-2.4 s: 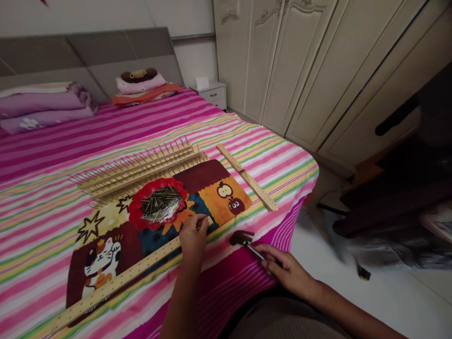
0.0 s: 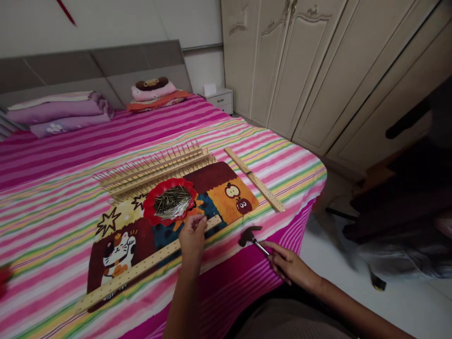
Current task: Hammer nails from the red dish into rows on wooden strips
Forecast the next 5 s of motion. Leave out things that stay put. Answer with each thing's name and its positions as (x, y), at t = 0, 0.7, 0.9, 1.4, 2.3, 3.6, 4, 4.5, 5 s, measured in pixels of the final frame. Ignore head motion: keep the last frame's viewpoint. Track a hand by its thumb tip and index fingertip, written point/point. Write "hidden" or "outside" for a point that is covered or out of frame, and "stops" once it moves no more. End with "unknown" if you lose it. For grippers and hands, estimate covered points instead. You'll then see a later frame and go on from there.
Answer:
claw hammer: (261, 247) (256, 241) (238, 221) (244, 236) (257, 250) stops
metal nail: hidden hidden hidden hidden hidden (183, 213) (198, 220) stops
left hand: (205, 217)/(203, 217) (209, 220)/(208, 219) (209, 221)/(210, 220) (209, 221)/(210, 220) (178, 211)/(181, 211) (187, 216)/(186, 208) (200, 220)/(197, 219) (201, 221)/(199, 220) (203, 222)/(201, 221)
right hand: (268, 254)/(259, 243) (263, 250)/(253, 236) (248, 232)/(236, 215) (255, 248)/(239, 231) (264, 256)/(258, 243) stops

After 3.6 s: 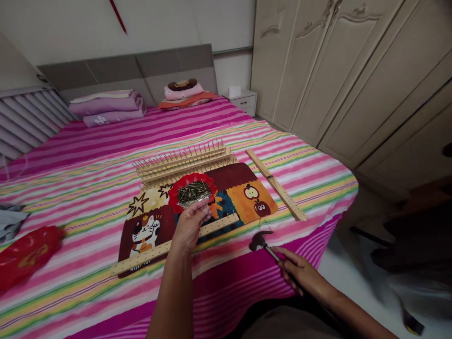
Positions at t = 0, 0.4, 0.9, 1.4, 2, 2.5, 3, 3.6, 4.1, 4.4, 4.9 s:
claw hammer: (272, 253) (272, 253) (272, 253) (272, 253) (273, 254) (250, 228) (245, 222) (277, 247) stops
wooden strip with rows of holes: (177, 244) (177, 244) (177, 244) (177, 244) (177, 244) (177, 244) (177, 244) (191, 236) (183, 240) (178, 242) (195, 230)
metal nail: (206, 204) (218, 214) (219, 215) (220, 215) (220, 216) (222, 219) (222, 217) hidden hidden hidden hidden
left hand: (210, 208)/(209, 201) (219, 215)/(216, 213) (220, 215)/(217, 214) (221, 217)/(220, 216) (220, 217)/(219, 215) (221, 220)/(222, 220) stops
right hand: (279, 261)/(271, 247) (280, 261)/(271, 247) (281, 261)/(271, 248) (279, 261)/(270, 247) (279, 261)/(270, 247) (261, 240)/(248, 223) (257, 233)/(243, 215) (286, 257)/(274, 243) stops

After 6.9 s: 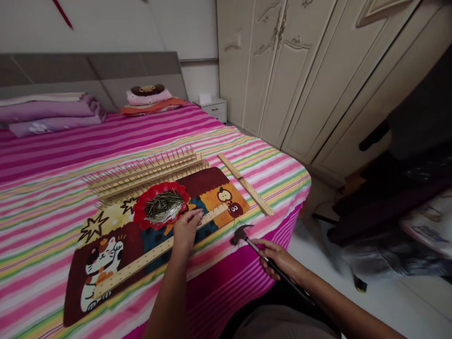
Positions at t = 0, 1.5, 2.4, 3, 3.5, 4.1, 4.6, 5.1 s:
claw hammer: (254, 247) (219, 215) (250, 251) (249, 250) (249, 249) (250, 250) (250, 250) (229, 217)
metal nail: hidden hidden hidden (157, 210) (187, 215) (200, 212) (202, 213) (203, 216)
left hand: (203, 212)/(203, 210) (207, 214)/(208, 218) (157, 220)/(161, 219) (159, 212)/(158, 211) (188, 218)/(186, 215) (201, 211)/(200, 212) (203, 214)/(202, 214) (203, 217)/(205, 218)
right hand: (260, 252)/(251, 241) (228, 222)/(214, 209) (255, 254)/(248, 243) (255, 254)/(248, 244) (255, 254)/(247, 244) (255, 255)/(247, 243) (255, 255)/(247, 244) (239, 228)/(228, 213)

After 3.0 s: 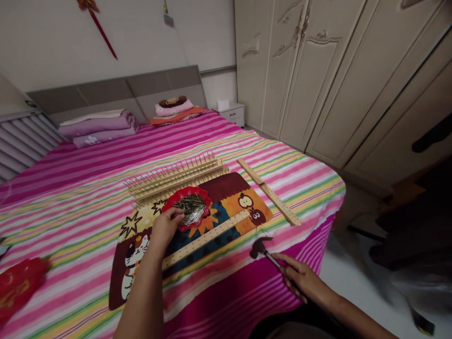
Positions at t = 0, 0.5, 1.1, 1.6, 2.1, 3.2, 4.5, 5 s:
claw hammer: (273, 261) (273, 260) (274, 261) (274, 261) (253, 224) (271, 260) stops
metal nail: (183, 213) (210, 220) (222, 217) (224, 218) (225, 221) hidden hidden hidden
left hand: (185, 215)/(184, 214) (212, 222)/(209, 220) (223, 216)/(221, 217) (225, 219)/(224, 218) (225, 222)/(226, 223) (196, 217)/(196, 217) (214, 226)/(211, 223) (219, 221)/(217, 221)
right hand: (281, 266)/(272, 254) (281, 266)/(271, 254) (280, 266)/(270, 253) (281, 267)/(271, 253) (264, 236)/(251, 220) (278, 266)/(269, 254) stops

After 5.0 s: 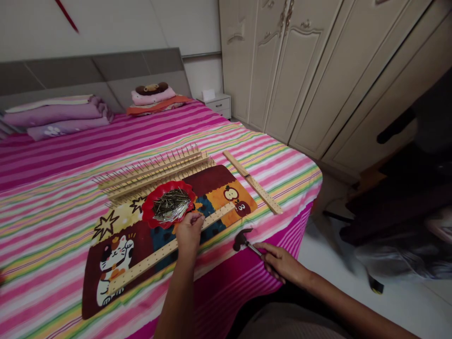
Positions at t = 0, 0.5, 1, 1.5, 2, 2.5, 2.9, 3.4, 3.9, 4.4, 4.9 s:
claw hammer: (255, 250) (255, 247) (215, 219) (257, 251) (257, 250) (256, 250) (256, 249) (257, 249) (253, 247) (210, 222) (249, 253)
metal nail: hidden hidden hidden hidden hidden (170, 207) (193, 222) (196, 219) (199, 223) (198, 223) hidden
left hand: (204, 216)/(201, 216) (204, 220)/(204, 221) (204, 220)/(204, 225) (198, 220)/(199, 219) (168, 217)/(170, 219) (169, 209)/(170, 207) (194, 223)/(192, 220) (198, 219)/(196, 219) (199, 224)/(200, 225) (198, 224)/(200, 228) (183, 222)/(186, 221)
right hand: (262, 256)/(252, 245) (263, 253)/(252, 241) (225, 227)/(209, 215) (264, 256)/(254, 246) (265, 254)/(256, 244) (265, 255)/(255, 244) (265, 255)/(255, 245) (266, 256)/(255, 245) (261, 254)/(251, 243) (220, 229)/(204, 219) (257, 259)/(246, 251)

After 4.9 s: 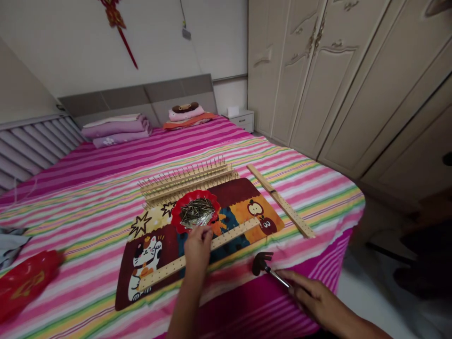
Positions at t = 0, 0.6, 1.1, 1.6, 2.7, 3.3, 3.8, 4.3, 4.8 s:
claw hammer: (277, 277) (277, 278) (279, 278) (279, 278) (240, 244) (277, 278) stops
metal nail: hidden hidden (208, 229) (216, 234) (216, 237) hidden hidden hidden hidden
metal nail: hidden hidden hidden hidden hidden hidden (193, 217) (208, 236) (211, 238)
left hand: (210, 230)/(212, 231) (190, 224)/(192, 228) (208, 233)/(206, 226) (218, 233)/(214, 233) (218, 238)/(219, 243) (192, 225)/(194, 227) (192, 221)/(194, 221) (211, 237)/(208, 235) (212, 238)/(210, 238)
right hand: (288, 286)/(273, 274) (287, 285)/(276, 272) (288, 285)/(275, 272) (288, 286)/(275, 272) (253, 255)/(235, 239) (287, 285)/(275, 272) (289, 286)/(275, 272) stops

